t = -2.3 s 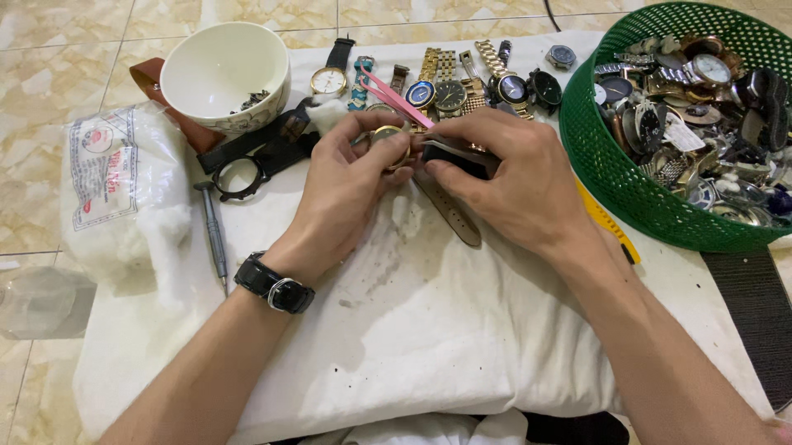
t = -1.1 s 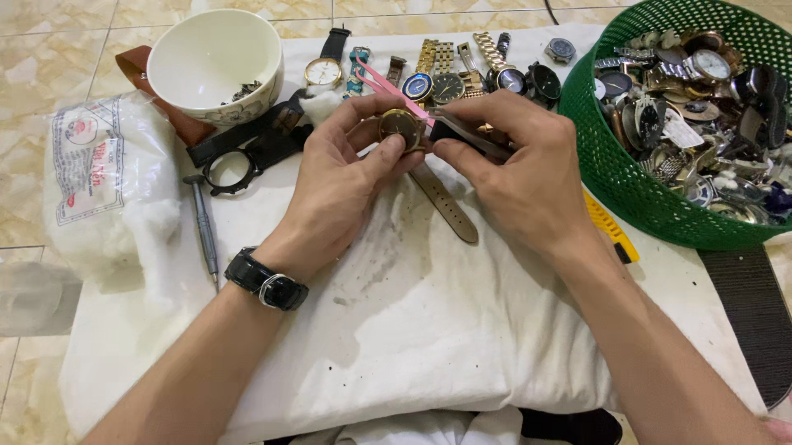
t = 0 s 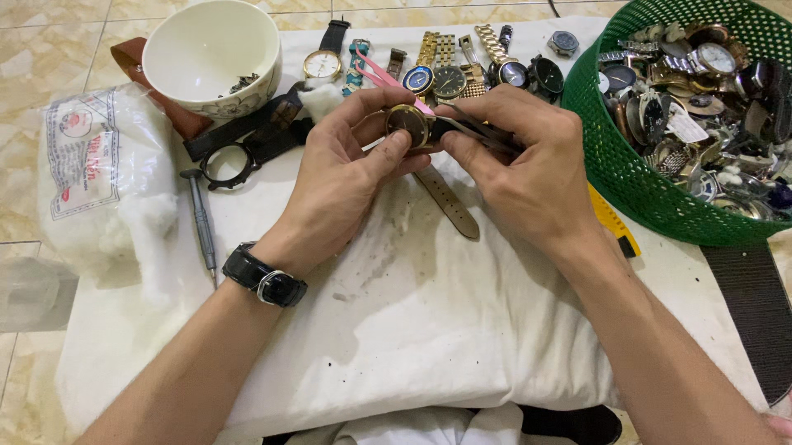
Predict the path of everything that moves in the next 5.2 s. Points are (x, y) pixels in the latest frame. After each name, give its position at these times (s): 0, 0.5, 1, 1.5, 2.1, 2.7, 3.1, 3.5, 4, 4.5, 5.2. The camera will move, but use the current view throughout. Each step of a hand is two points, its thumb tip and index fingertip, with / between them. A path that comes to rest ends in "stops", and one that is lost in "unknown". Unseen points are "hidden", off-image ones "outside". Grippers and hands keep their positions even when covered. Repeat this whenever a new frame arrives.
gold watch with black strap: (410, 126) (410, 126) (411, 123) (410, 126) (396, 130) (387, 128) stops
metal tweezers: (479, 132) (479, 132) (475, 131) (467, 135) (455, 136) (455, 136) (447, 135) (434, 126) stops
left hand: (412, 132)/(413, 102) (411, 133)/(414, 102) (408, 128)/(407, 98) (424, 140)/(406, 109) (413, 135)/(399, 108) (406, 129)/(385, 110) stops

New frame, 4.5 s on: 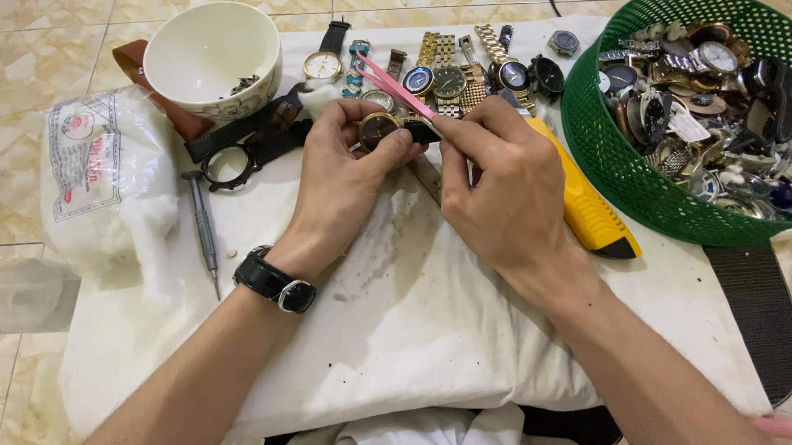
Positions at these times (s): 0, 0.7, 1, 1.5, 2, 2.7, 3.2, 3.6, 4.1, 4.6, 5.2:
left hand: (407, 130)/(386, 115) (407, 132)/(386, 114) (404, 132)/(387, 117) (405, 137)/(386, 117) (403, 135)/(387, 116) (418, 148)/(390, 127) (409, 138)/(385, 119) (407, 136)/(385, 116) (413, 137)/(388, 118) (411, 138)/(384, 117) (407, 134)/(384, 116)
right hand: (452, 135)/(431, 112) (449, 135)/(428, 117) (452, 133)/(427, 120) (457, 137)/(426, 129) (453, 136)/(429, 126) (457, 141)/(427, 136) (453, 134)/(426, 126) (455, 134)/(428, 126) (452, 135)/(428, 126) (452, 137)/(422, 127) (451, 135)/(427, 122)

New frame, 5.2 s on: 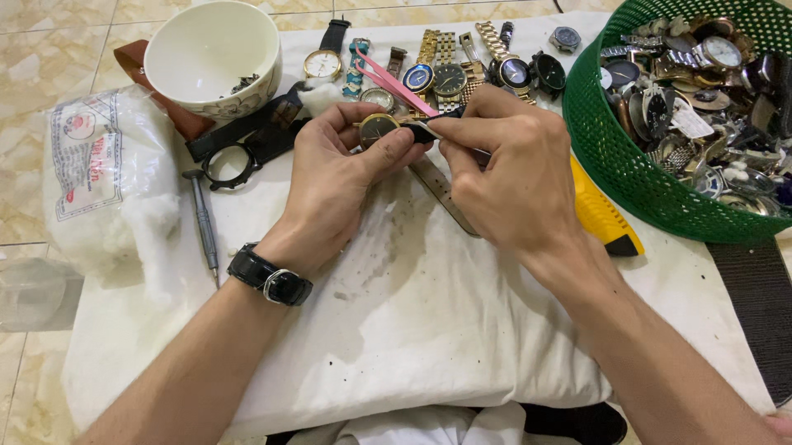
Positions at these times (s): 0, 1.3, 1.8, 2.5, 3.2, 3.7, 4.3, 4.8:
gold watch with black strap: (385, 130) (385, 129) (385, 129) (384, 125) (405, 126) (415, 126) (412, 134) (408, 136)
metal tweezers: (436, 135) (437, 134) (437, 134) (457, 130) (513, 90) (519, 97) (501, 124) (475, 116)
left hand: (406, 132)/(383, 114) (407, 130)/(384, 112) (406, 132)/(383, 113) (403, 127)/(382, 110) (412, 128)/(409, 108) (410, 119)/(419, 109) (420, 148)/(419, 121) (428, 145)/(415, 134)
right hand: (450, 132)/(426, 120) (448, 134)/(426, 119) (448, 133)/(426, 120) (460, 121)/(438, 111) (458, 102)/(475, 90) (467, 97)/(479, 84) (457, 113)/(467, 94) (438, 121)/(444, 106)

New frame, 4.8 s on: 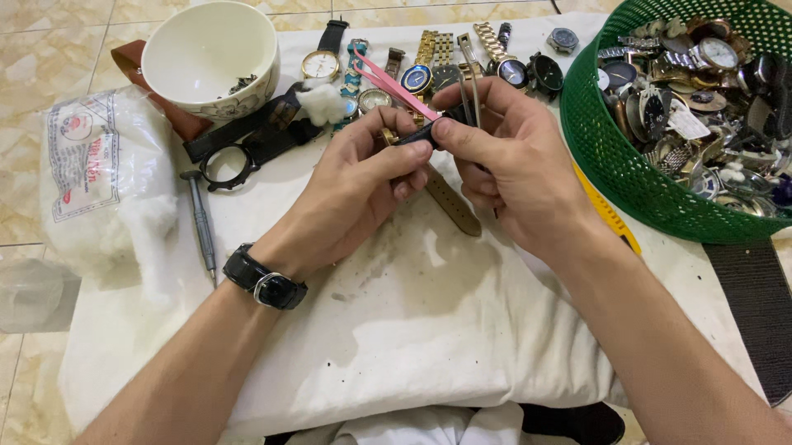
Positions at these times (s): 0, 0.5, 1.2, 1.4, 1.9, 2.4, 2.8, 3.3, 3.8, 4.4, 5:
gold watch with black strap: (406, 137) (405, 139) (398, 148) (405, 127) (424, 123) (420, 123) (410, 121) (404, 127) (405, 129) (400, 131) (399, 131)
metal tweezers: (473, 117) (476, 115) (480, 123) (497, 139) (512, 131) (506, 128) (491, 105) (462, 140) stops
left hand: (426, 147)/(413, 135) (418, 141)/(415, 144) (408, 177)/(400, 133) (417, 147)/(409, 116) (423, 139)/(440, 117) (417, 132)/(422, 110) (412, 122)/(419, 109) (410, 125)/(417, 116) (411, 130)/(421, 115) (415, 131)/(425, 110) (418, 131)/(422, 116)
right hand: (435, 122)/(441, 107) (441, 122)/(446, 107) (423, 138)/(426, 131) (451, 104)/(461, 108) (478, 82)/(474, 101) (451, 114)/(483, 84) (444, 118)/(451, 70) (425, 141)/(425, 111) (426, 143)/(433, 127) stops

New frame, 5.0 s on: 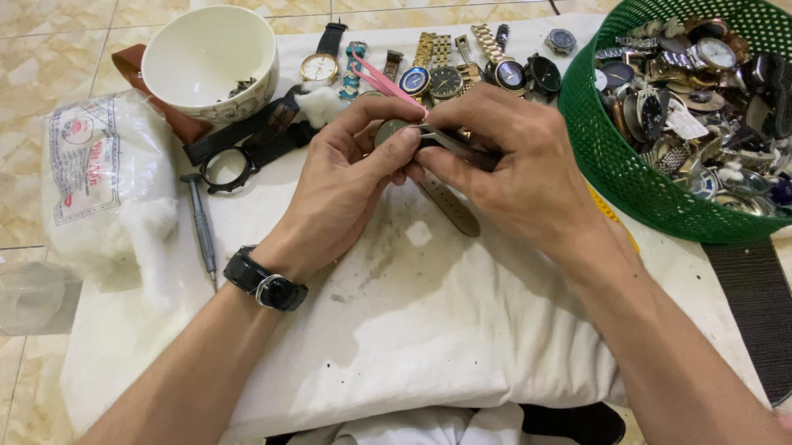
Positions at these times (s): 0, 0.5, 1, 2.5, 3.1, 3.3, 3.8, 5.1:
metal tweezers: (455, 145) (455, 144) (460, 139) (451, 148) (442, 146) (440, 146) (427, 131) (426, 104)
left hand: (414, 133)/(419, 118) (411, 133)/(422, 114) (409, 134)/(409, 117) (403, 132)/(403, 115) (409, 135)/(406, 123) (407, 135)/(409, 127) (385, 124)/(380, 127) (389, 118)/(377, 125)
right hand: (423, 148)/(425, 126) (413, 146)/(420, 128) (415, 156)/(428, 132) (420, 144)/(429, 135) (419, 148)/(417, 133) (416, 147)/(415, 132) (394, 141)/(402, 118) (432, 109)/(414, 90)

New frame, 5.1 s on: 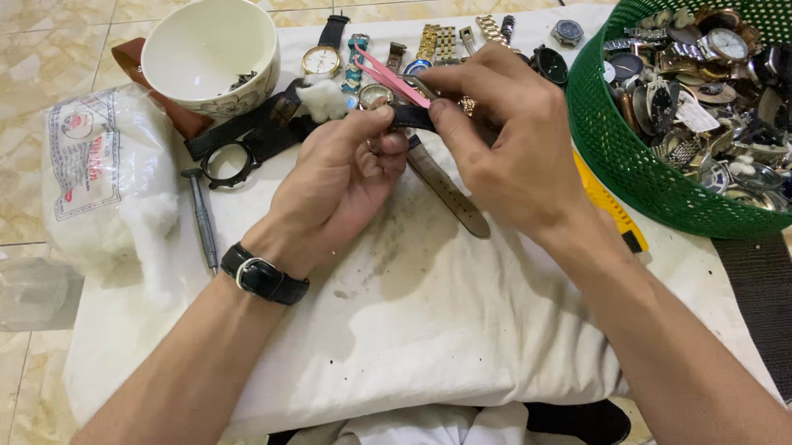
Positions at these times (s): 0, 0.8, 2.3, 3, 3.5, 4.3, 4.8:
gold watch with black strap: (401, 117) (401, 122) (399, 124) (375, 125) (365, 126) stops
metal tweezers: (429, 95) (413, 110) (410, 115) (422, 133) (414, 138) (410, 137) (407, 135)
left hand: (392, 110)/(379, 118) (381, 107)/(383, 109) (380, 109)/(375, 116) (392, 118)/(379, 103) (384, 122)/(368, 106) stops
right hand: (436, 101)/(417, 81) (424, 122)/(414, 115) (418, 124)/(406, 116) (430, 130)/(411, 120) (418, 140)/(408, 134) stops

